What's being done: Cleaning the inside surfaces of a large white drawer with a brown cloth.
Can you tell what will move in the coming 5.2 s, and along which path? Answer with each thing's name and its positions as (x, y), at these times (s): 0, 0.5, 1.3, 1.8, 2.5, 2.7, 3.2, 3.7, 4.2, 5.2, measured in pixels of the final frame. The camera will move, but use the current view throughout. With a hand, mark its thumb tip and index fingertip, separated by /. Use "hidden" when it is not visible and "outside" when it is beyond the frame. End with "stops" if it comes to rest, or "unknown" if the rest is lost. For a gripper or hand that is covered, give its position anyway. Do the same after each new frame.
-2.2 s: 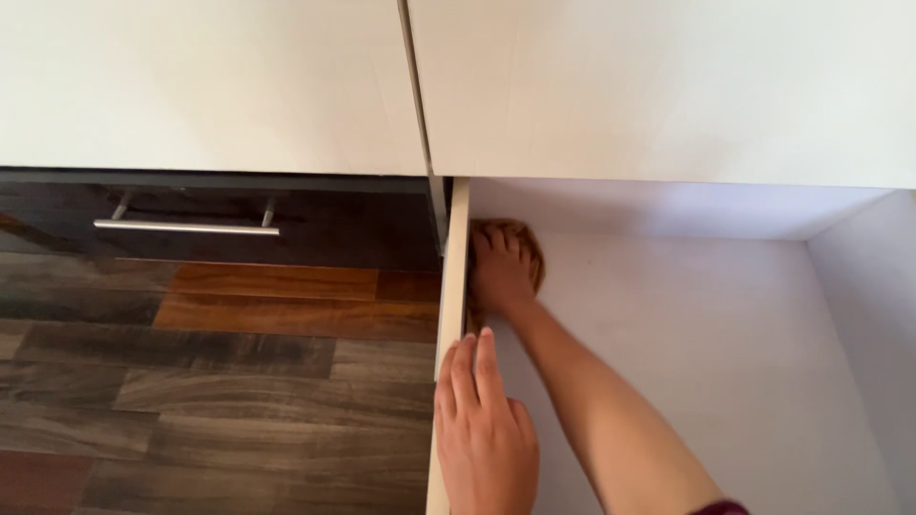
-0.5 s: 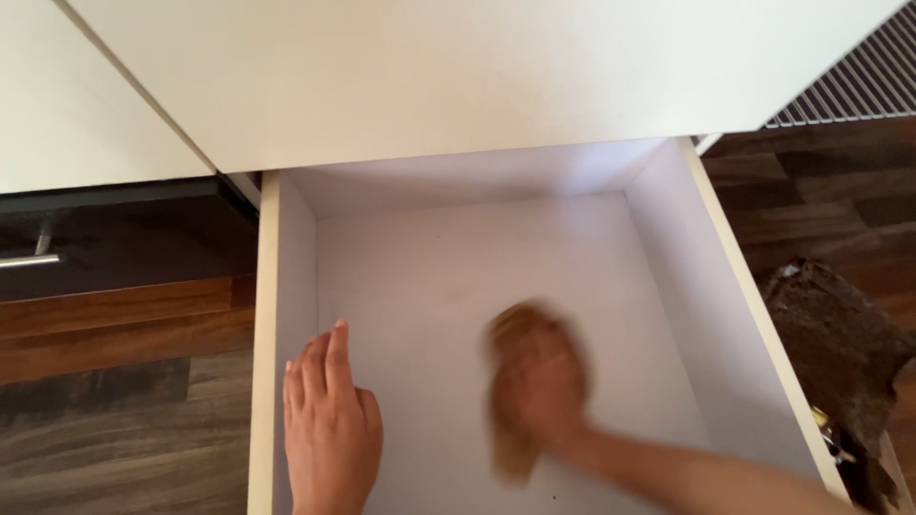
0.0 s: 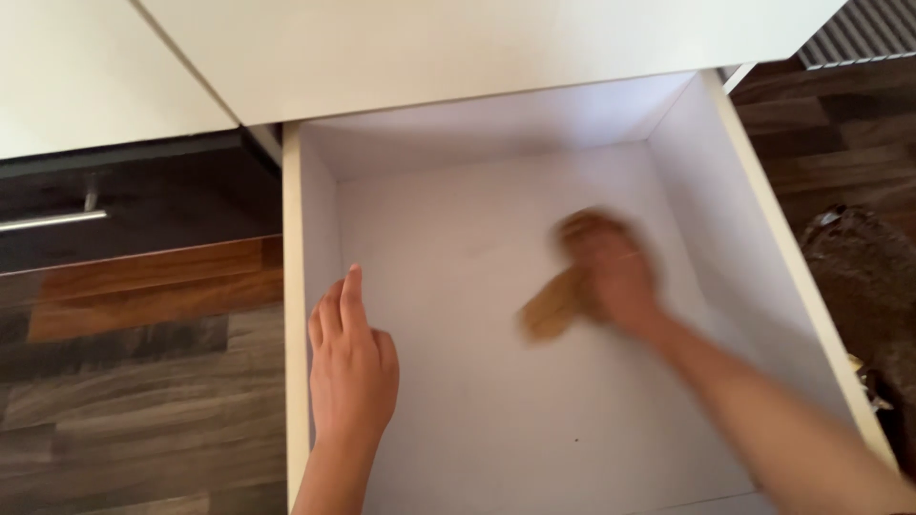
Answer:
brown cloth: (587, 272) (434, 467) (478, 340) (563, 251) (416, 329) (534, 273) (432, 290) (421, 513) (655, 392) (661, 377)
left hand: (368, 334)/(350, 272) (365, 332)/(351, 271) (373, 338)/(363, 275) (366, 339)/(352, 277) (365, 337)/(352, 278) (361, 339)/(348, 282) (380, 338)/(376, 278) (448, 366)/(455, 314) (457, 370)/(468, 319) (466, 378)/(478, 328)
right hand: (579, 274)/(571, 245) outside/(414, 477) (477, 489)/(443, 450) (642, 255)/(643, 226) (415, 382)/(392, 357) (542, 318)/(522, 296) (436, 328)/(431, 301) outside (664, 406)/(625, 402) (704, 396)/(652, 357)

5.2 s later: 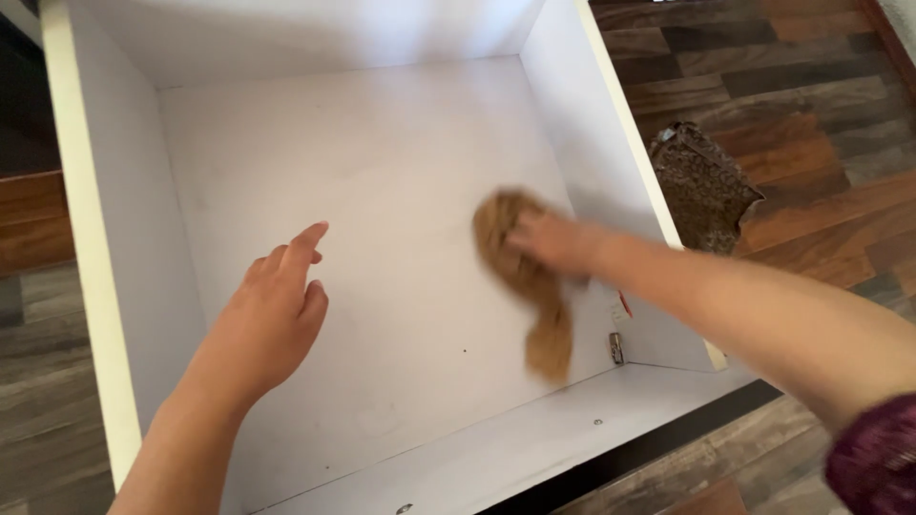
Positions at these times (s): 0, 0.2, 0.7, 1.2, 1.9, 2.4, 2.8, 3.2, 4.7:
brown cloth: (524, 265) (548, 238) (446, 332) (523, 266) (377, 347) (542, 235) (384, 361) (416, 184) (348, 292)
left hand: (311, 289)/(320, 232) (314, 290)/(321, 232) (322, 291)/(327, 233) (330, 292)/(331, 232) (332, 293)/(329, 233) (329, 289)/(325, 227) (324, 291)/(320, 228) (309, 294)/(304, 232) (226, 274)/(205, 218)
right hand: (559, 274)/(515, 247) (568, 253)/(535, 217) (478, 327)/(465, 298) (567, 299)/(550, 249) (419, 424)/(358, 411) (538, 251)/(542, 231) (398, 392)/(370, 391) (422, 198)/(412, 170) (336, 330)/(306, 289)

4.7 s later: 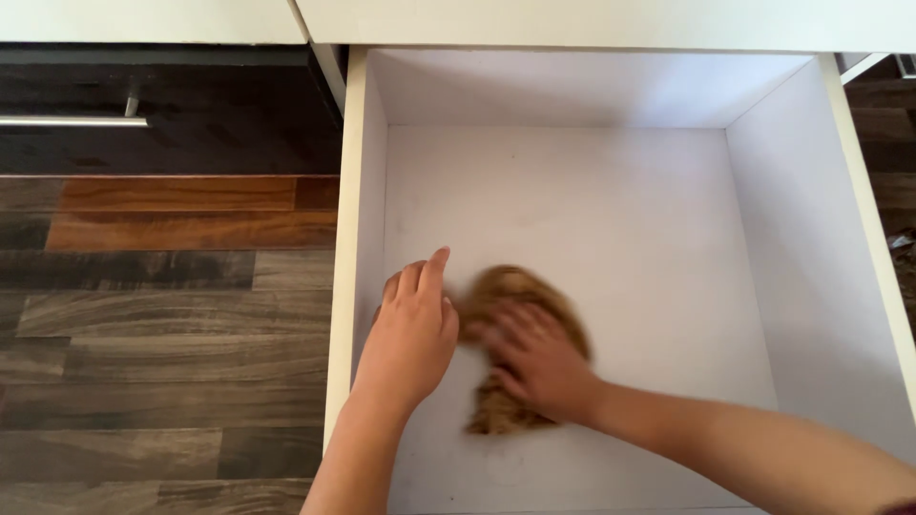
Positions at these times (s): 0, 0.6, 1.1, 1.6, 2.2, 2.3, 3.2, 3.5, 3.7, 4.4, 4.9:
brown cloth: (515, 340) (578, 179) (566, 274) (543, 166) (554, 190) (483, 188) (588, 356) (699, 362) (852, 411) hidden outside
left hand: (444, 304)/(439, 253) (440, 307)/(435, 255) (444, 307)/(442, 255) (449, 314)/(445, 261) (437, 310)/(426, 261) (435, 310)/(422, 261) (461, 328)/(457, 273) (647, 398)/(629, 297) (780, 470)/(745, 318) unknown
right hand: (496, 373)/(480, 328) (563, 184)/(569, 164) (544, 280)/(554, 246) (531, 168)/(533, 139) (540, 189)/(569, 155) (458, 196)/(475, 160) (593, 326)/(575, 306) (727, 328)/(718, 294) outside unknown

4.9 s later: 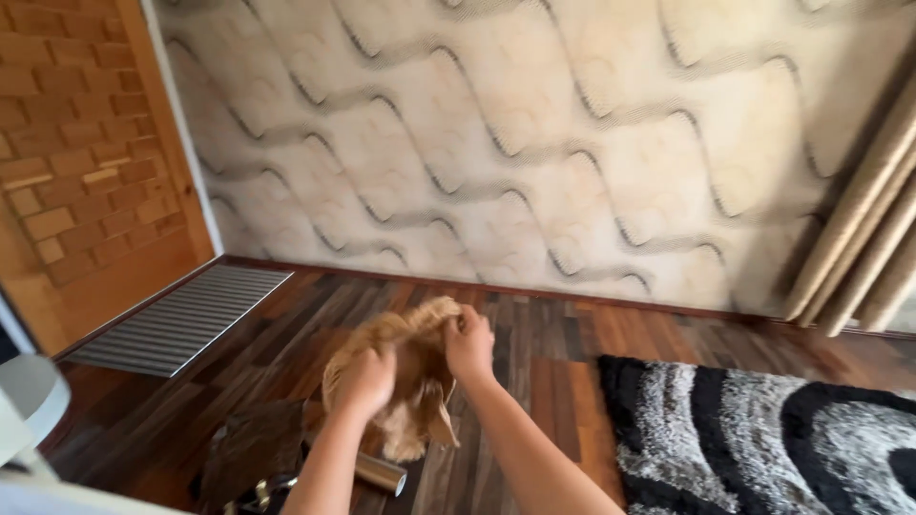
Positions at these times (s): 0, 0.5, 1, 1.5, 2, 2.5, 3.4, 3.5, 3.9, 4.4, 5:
brown cloth: (404, 375) (494, 377) (447, 395) (465, 334) (411, 356) (179, 409) outside outside outside outside outside
left hand: (386, 342)/(387, 376) (470, 378)/(449, 349) (430, 285)/(427, 289) (434, 287)/(422, 299) (380, 343)/(360, 329) (146, 458)/(126, 443) outside outside outside outside outside
right hand: (451, 318)/(454, 310) (502, 291)/(495, 289) (469, 337)/(469, 300) (510, 294)/(519, 289) (434, 285)/(436, 247) (226, 352)/(218, 310) outside outside outside/(98, 512) outside outside

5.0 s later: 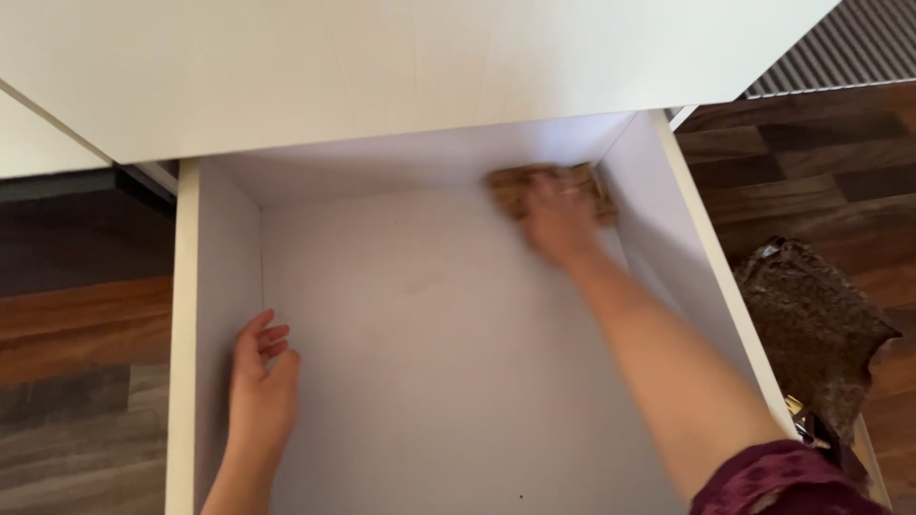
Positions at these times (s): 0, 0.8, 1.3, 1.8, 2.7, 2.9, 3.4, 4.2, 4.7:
brown cloth: (551, 196) (592, 288) (579, 237) (585, 178) (475, 192) (575, 195) (311, 234) (475, 238) (361, 368)
left hand: (291, 355)/(273, 314) (271, 348)/(245, 296) (258, 361)/(229, 304) (282, 353)/(269, 294) (231, 359)/(168, 320) (220, 363)/(163, 323) (189, 346)/(181, 317) (148, 382)/(150, 353) (223, 392)/(185, 385)
right hand: (528, 220)/(531, 188) (592, 331)/(602, 294) (561, 271)/(588, 224) (563, 185)/(588, 171) (485, 204)/(468, 195) (544, 220)/(562, 195) (310, 273)/(296, 248) (488, 262)/(485, 231) (375, 428)/(349, 392)

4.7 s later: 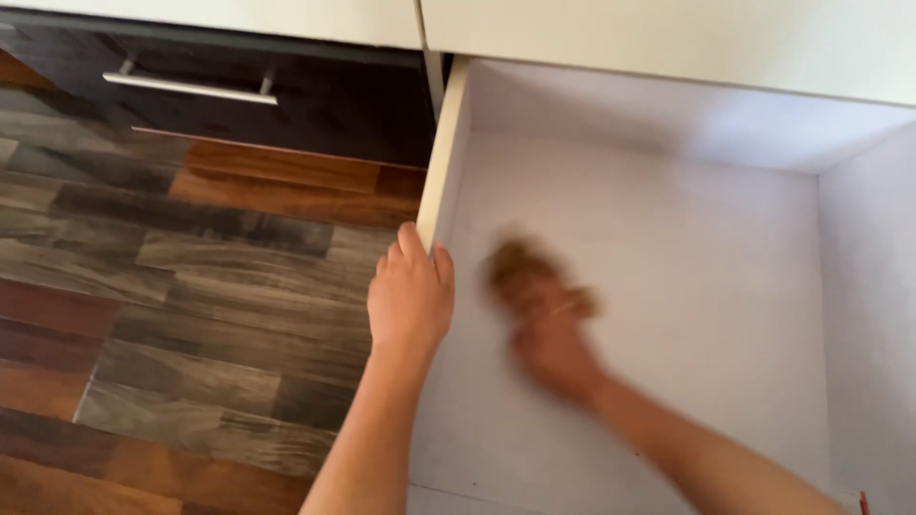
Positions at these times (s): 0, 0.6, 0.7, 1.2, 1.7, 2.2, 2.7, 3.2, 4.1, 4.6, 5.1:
brown cloth: (530, 279) (792, 251) (796, 277) (588, 278) (619, 207) (476, 432) (542, 293) (489, 440) (650, 245) (554, 377) (747, 256)
left hand: (440, 247)/(408, 233) (442, 243)/(415, 250) (444, 244)/(416, 248) (442, 248)/(417, 253) (444, 249)/(420, 258) (439, 272)/(414, 259) (439, 278)/(411, 253) (434, 275)/(410, 255) (440, 270)/(404, 234) (443, 274)/(405, 238) (438, 281)/(408, 248)
right hand: (525, 335)/(513, 296) (752, 278)/(766, 247) (743, 292)/(770, 262) (599, 319)/(575, 295) (584, 282)/(575, 252) (508, 459)/(486, 464) (543, 335)/(528, 307) (529, 472)/(493, 484) (644, 288)/(631, 256) (563, 432)/(538, 398) (711, 291)/(718, 256)

